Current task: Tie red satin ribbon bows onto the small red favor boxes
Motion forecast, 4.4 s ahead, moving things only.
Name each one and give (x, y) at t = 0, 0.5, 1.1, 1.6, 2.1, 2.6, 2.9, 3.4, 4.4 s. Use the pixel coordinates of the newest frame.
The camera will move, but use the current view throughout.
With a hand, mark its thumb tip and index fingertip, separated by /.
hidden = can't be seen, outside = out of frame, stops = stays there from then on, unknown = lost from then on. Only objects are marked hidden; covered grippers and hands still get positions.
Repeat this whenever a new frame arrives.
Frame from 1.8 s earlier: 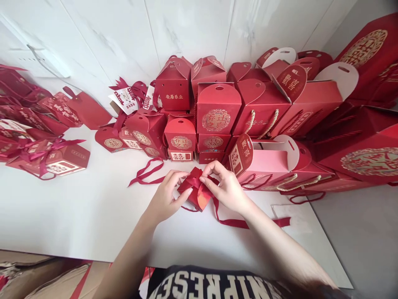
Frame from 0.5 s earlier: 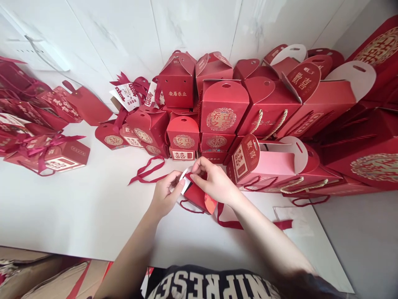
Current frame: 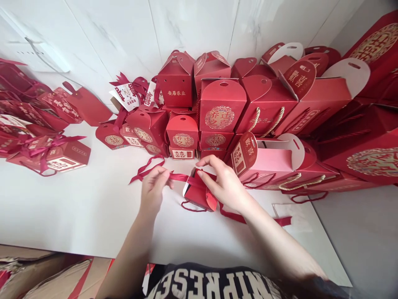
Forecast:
small red favor box: (200, 191) (203, 191) (204, 191) (207, 202) (227, 216) (225, 209) (223, 203) (224, 201) (216, 190)
red satin ribbon: (185, 178) (189, 179) (191, 181) (197, 190) (225, 185) (231, 165) (229, 163) (231, 162) (259, 174)
left hand: (169, 172)/(169, 179) (119, 170)/(118, 174) (101, 169)/(101, 171) (78, 152)/(77, 157) (149, 112)/(149, 132) (228, 152)/(217, 132) (239, 162)/(221, 142) (240, 161)/(226, 151) (226, 202)/(222, 178)
right hand: (203, 174)/(200, 170) (236, 201)/(234, 193) (235, 200)/(231, 196) (275, 167)/(274, 162) (241, 148)/(262, 124) (252, 152)/(257, 149) (248, 156)/(247, 154) (243, 161)/(250, 156) (303, 139)/(323, 128)

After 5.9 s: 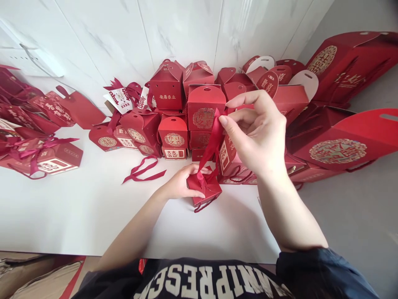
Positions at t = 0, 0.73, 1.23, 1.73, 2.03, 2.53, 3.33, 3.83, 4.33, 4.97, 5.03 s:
small red favor box: (206, 189) (204, 190) (204, 190) (204, 194) (203, 192) (203, 194) (202, 194) (202, 190) (200, 198) stops
red satin ribbon: (210, 151) (209, 149) (211, 152) (217, 155) (218, 157) (185, 180) (198, 182) (196, 183) (190, 189) (192, 198) (192, 198)
left hand: (207, 198)/(208, 172) (204, 198)/(208, 187) (206, 190)/(209, 187) (205, 186)/(210, 186) (205, 186)/(206, 184) (205, 186)/(207, 187) (206, 186)/(206, 190) (206, 187)/(206, 189) (205, 185)/(205, 189) (208, 187)/(207, 191) (207, 187)/(207, 191)
right hand: (222, 117)/(231, 106) (224, 112)/(228, 99) (227, 113)/(233, 100) (241, 125)/(256, 110) (246, 128)/(263, 113) (202, 158)/(204, 163) (212, 182)/(216, 183) (185, 223)/(176, 226) (202, 182)/(196, 176) (207, 201)/(203, 193) (205, 199)/(201, 194)

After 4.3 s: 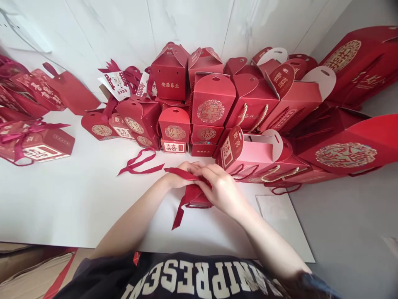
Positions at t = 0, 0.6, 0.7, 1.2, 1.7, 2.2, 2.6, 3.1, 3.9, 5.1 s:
red satin ribbon: (189, 184) (191, 194) (190, 194) (186, 199) (192, 180) (190, 179) (198, 183) (201, 183) (204, 186) (207, 193)
left hand: (205, 181)/(204, 185) (207, 184)/(207, 187) (207, 183)/(206, 187) (206, 185)/(208, 185) (205, 188)/(206, 191) stops
right hand: (202, 178)/(196, 171) (206, 198)/(203, 190) (204, 195)/(200, 190) (201, 195)/(195, 192) (194, 173)/(195, 174) (194, 175)/(193, 176) (215, 181)/(212, 180) (218, 190)/(213, 188) (215, 198)/(213, 192) (218, 185)/(209, 179)

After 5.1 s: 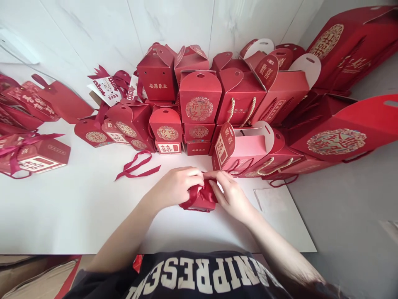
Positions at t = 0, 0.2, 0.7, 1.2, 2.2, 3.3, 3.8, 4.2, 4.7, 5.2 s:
red satin ribbon: (202, 192) (206, 194) (206, 199) (204, 191) (212, 188) (204, 190) (188, 194) (186, 195) (188, 189) (197, 196)
left hand: (198, 184)/(204, 189) (196, 185)/(204, 186) (196, 190)/(199, 194) (193, 190)/(200, 192) (194, 190)/(200, 194) (197, 185)/(203, 189) (189, 193)/(182, 204) (181, 190)/(175, 204) (150, 176)/(147, 172) (194, 190)/(180, 189)
right hand: (213, 183)/(203, 178) (209, 184)/(201, 183) (207, 189)/(203, 190) (212, 189)/(206, 182) (262, 183)/(255, 174) (208, 178)/(210, 192) (209, 184)/(216, 192) (215, 185)/(222, 192) (213, 184)/(222, 192) (208, 188)/(217, 198)

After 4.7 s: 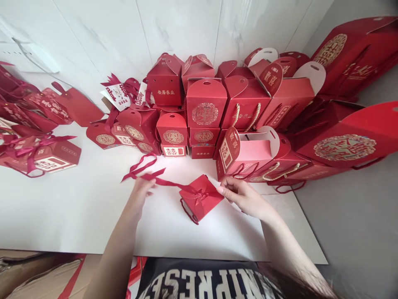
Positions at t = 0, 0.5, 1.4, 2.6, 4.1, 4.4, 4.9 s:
small red favor box: (201, 198) (200, 201) (202, 192) (196, 193) (198, 190) stops
red satin ribbon: (193, 192) (202, 199) (200, 190) (196, 189) (193, 188) (196, 185) (195, 183)
left hand: (156, 178)/(153, 174) (199, 193)/(186, 192) (192, 186)/(173, 190) (186, 186)/(175, 192) (176, 197)/(171, 200) (186, 185)/(188, 189) (195, 180)/(195, 182)
right hand: (218, 188)/(227, 197) (213, 192)/(223, 202) (218, 183)/(228, 191) (211, 186)/(218, 192) (215, 181)/(217, 187) (214, 181)/(217, 188) (214, 181)/(220, 191)

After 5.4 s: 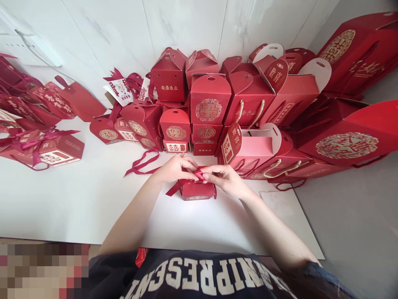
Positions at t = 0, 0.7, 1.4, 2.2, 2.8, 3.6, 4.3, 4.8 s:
red satin ribbon: (197, 175) (197, 174) (197, 176) (197, 176) (198, 182) (196, 181) (195, 184) (190, 184)
left hand: (199, 179)/(201, 177) (197, 179)/(193, 174) (197, 176)/(190, 174) (195, 180)/(199, 176) (191, 180)/(195, 184) (191, 181)/(190, 180) (182, 182)/(178, 190) (181, 181)/(183, 176)
right hand: (203, 176)/(196, 175) (203, 175)/(202, 172) (200, 178)/(198, 178) (203, 179)/(200, 181) (205, 176)/(202, 180) (199, 180)/(197, 181) (214, 176)/(214, 182) (213, 186)/(213, 178)

